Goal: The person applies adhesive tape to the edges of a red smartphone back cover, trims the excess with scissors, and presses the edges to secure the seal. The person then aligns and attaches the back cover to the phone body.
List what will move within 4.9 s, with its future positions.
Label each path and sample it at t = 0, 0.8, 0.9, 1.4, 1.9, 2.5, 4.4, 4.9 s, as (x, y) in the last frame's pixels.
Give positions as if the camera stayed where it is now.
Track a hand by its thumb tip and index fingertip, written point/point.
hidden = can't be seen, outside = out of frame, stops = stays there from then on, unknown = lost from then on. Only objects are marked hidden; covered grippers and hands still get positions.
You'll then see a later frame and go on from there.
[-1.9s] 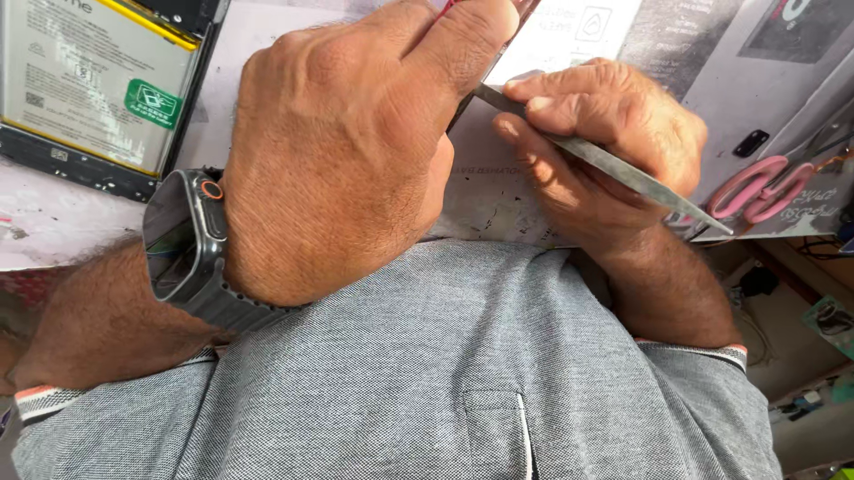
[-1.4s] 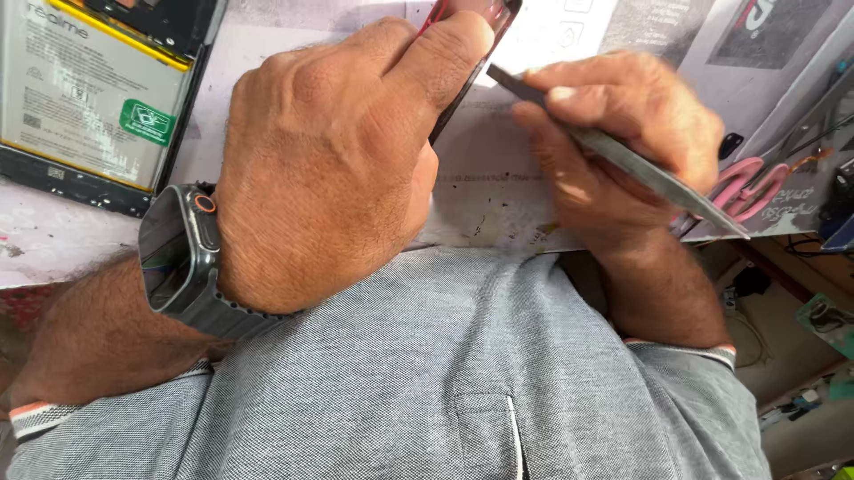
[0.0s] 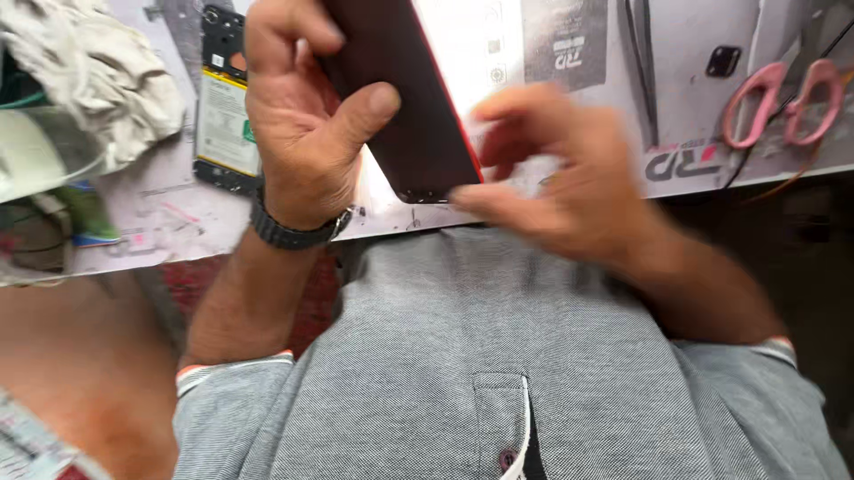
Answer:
red phone back cover: (400, 93) (349, 140) (350, 137) (355, 119) (354, 129) (396, 159) (480, 114) (489, 120)
phone body with exposed battery: (227, 107) (227, 107) (227, 107) (227, 107) (227, 107) (227, 107) hidden (265, 117)
left hand: (394, 100)/(332, 44) (360, 143)/(297, 98) (363, 139)/(302, 95) (374, 131)/(315, 93) (321, 91)/(239, 57) (348, 105)/(331, 73) unknown
right hand: (465, 181)/(481, 110) (422, 179)/(409, 161) (421, 177)/(408, 158) (427, 168)/(419, 153) (436, 171)/(432, 156) (443, 142)/(442, 137) (514, 122)/(506, 87) (516, 116)/(481, 84)

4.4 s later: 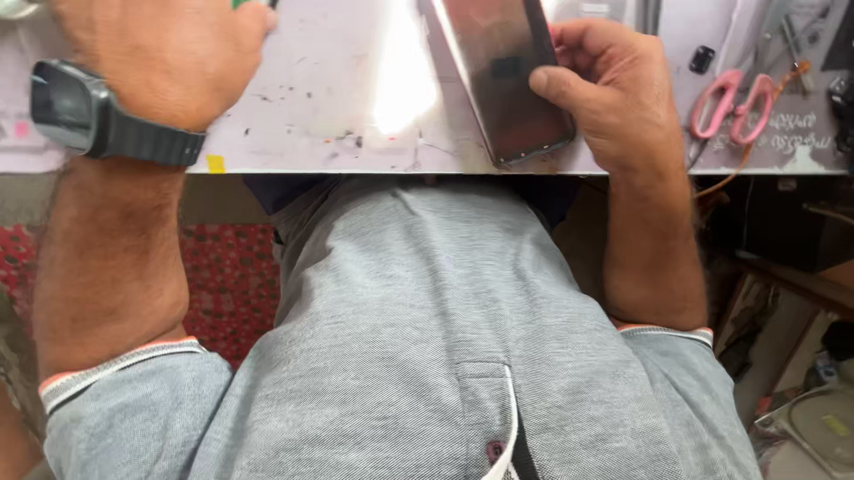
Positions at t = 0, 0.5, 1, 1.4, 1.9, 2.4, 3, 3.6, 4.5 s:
red phone back cover: (504, 64) (523, 65) (544, 40) outside outside outside outside outside outside
phone body with exposed battery: hidden (248, 16) (314, 24) outside outside outside outside outside outside
right hand: (539, 77)/(536, 41) (554, 63)/(521, 26) outside outside outside outside outside outside outside

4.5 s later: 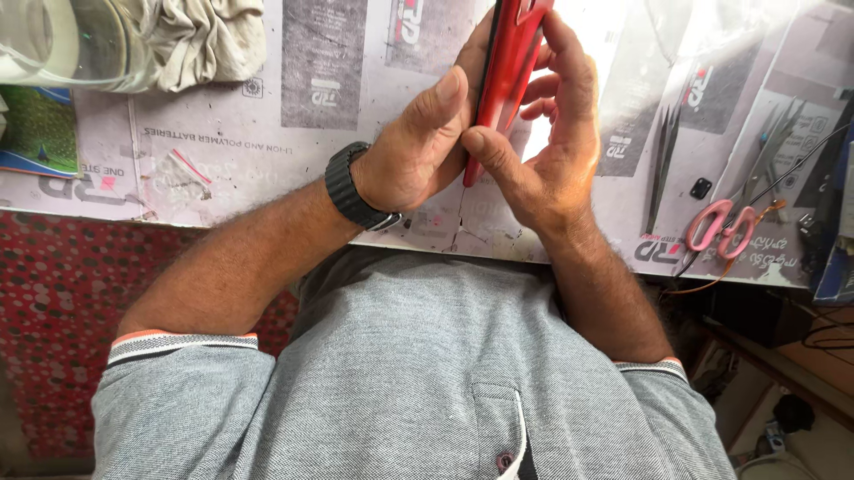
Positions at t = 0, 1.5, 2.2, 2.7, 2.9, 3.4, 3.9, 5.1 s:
red phone back cover: (504, 73) (657, 132) (519, 142) (534, 141) (539, 138) (508, 118) (501, 109) (532, 158)
phone body with exposed battery: (484, 69) (385, 54) (366, 81) (443, 100) (458, 105) (471, 114) hidden (436, 127)
left hand: (439, 87)/(517, 13) (245, 20)/outside (338, 51)/(380, 53) (413, 75)/(449, 68) (410, 56)/(469, 60) (410, 77)/(502, 70) (434, 83)/(530, 70) (442, 104)/(440, 94)
right hand: (464, 143)/(556, 33) (699, 166)/(605, 105) (545, 216)/(506, 126) (549, 211)/(517, 120) (538, 212)/(538, 112) (477, 162)/(539, 81) (470, 150)/(536, 66) (568, 187)/(519, 125)

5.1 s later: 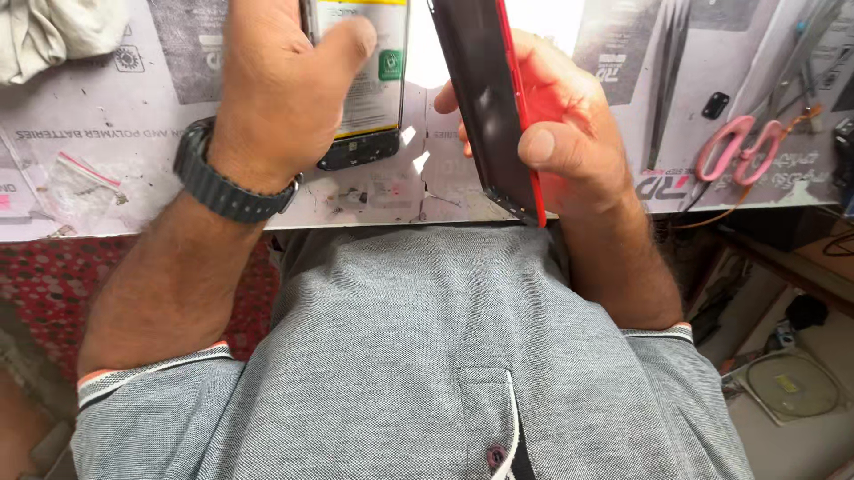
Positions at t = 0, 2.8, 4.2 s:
red phone back cover: (491, 100) (435, 89) (541, 110)
left hand: (363, 34)/(359, 19) (435, 117)/outside (380, 52)/outside
right hand: (538, 145)/(474, 50) (475, 120)/(480, 110) (633, 98)/(497, 76)

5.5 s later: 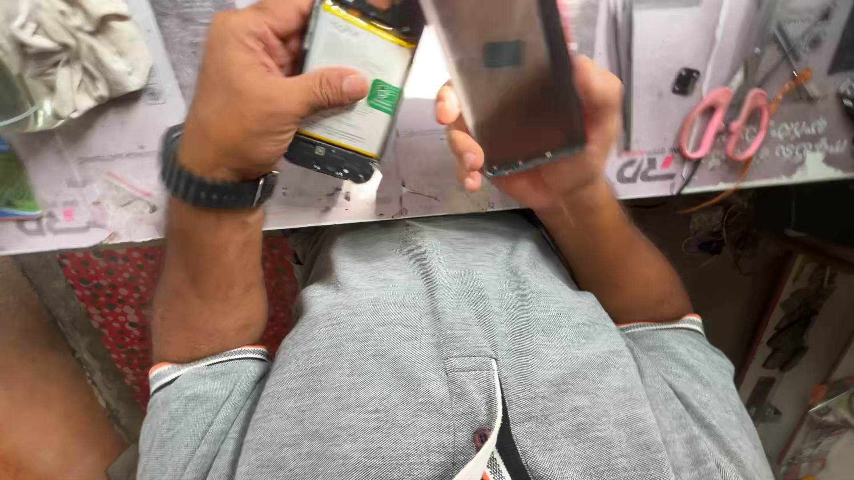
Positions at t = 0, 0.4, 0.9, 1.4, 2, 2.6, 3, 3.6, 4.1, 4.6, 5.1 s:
red phone back cover: (507, 69) (498, 24) (382, 3) (368, 4) outside outside outside outside outside outside outside
phone body with exposed battery: (350, 80) (348, 18) (325, 16) (304, 11) (326, 14) (323, 20) (318, 18) (323, 18) (308, 6) (321, 14) (327, 20)
left hand: (363, 80)/(361, 38) outside outside (239, 19)/outside (198, 7)/outside outside outside/(373, 3) outside/(375, 2) outside/(368, 2) outside outside
right hand: (594, 57)/(470, 59) (523, 85)/outside (369, 78)/outside (347, 98)/outside (444, 51)/outside (577, 11)/outside outside outside outside outside outside

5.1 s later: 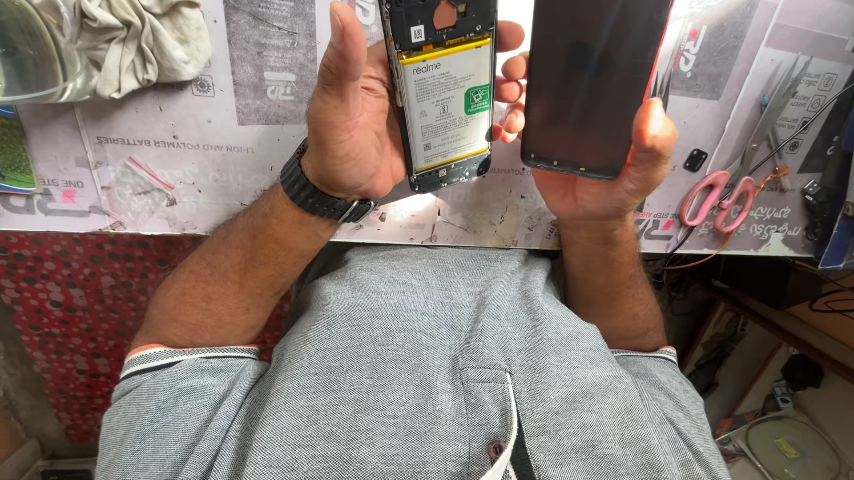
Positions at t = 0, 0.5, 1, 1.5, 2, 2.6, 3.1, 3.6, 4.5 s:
red phone back cover: (592, 73) (533, 90) (455, 86) (454, 81) (455, 89) (457, 125) (462, 132) (478, 134) (472, 84)
phone body with exposed battery: (444, 83) (451, 91) (410, 87) (415, 85) hidden hidden (440, 140) (465, 156) (460, 76)
left hand: (325, 21)/(488, 56) (343, 44)/(471, 25) (350, 83)/(448, 4) (373, 85)/(481, 30) (381, 83)/(486, 63) (419, 79)/(443, 90) (435, 99)/(457, 103) (447, 129)/(472, 120) (469, 143)/(467, 35)
right hand: (665, 111)/(559, 49) (507, 164)/(559, 47) (418, 157)/(505, 64) (422, 166)/(496, 65) (422, 169)/(491, 66) (427, 191)/(484, 85) (444, 186)/(486, 94) (467, 198)/(511, 91) (468, 207)/(499, 98)

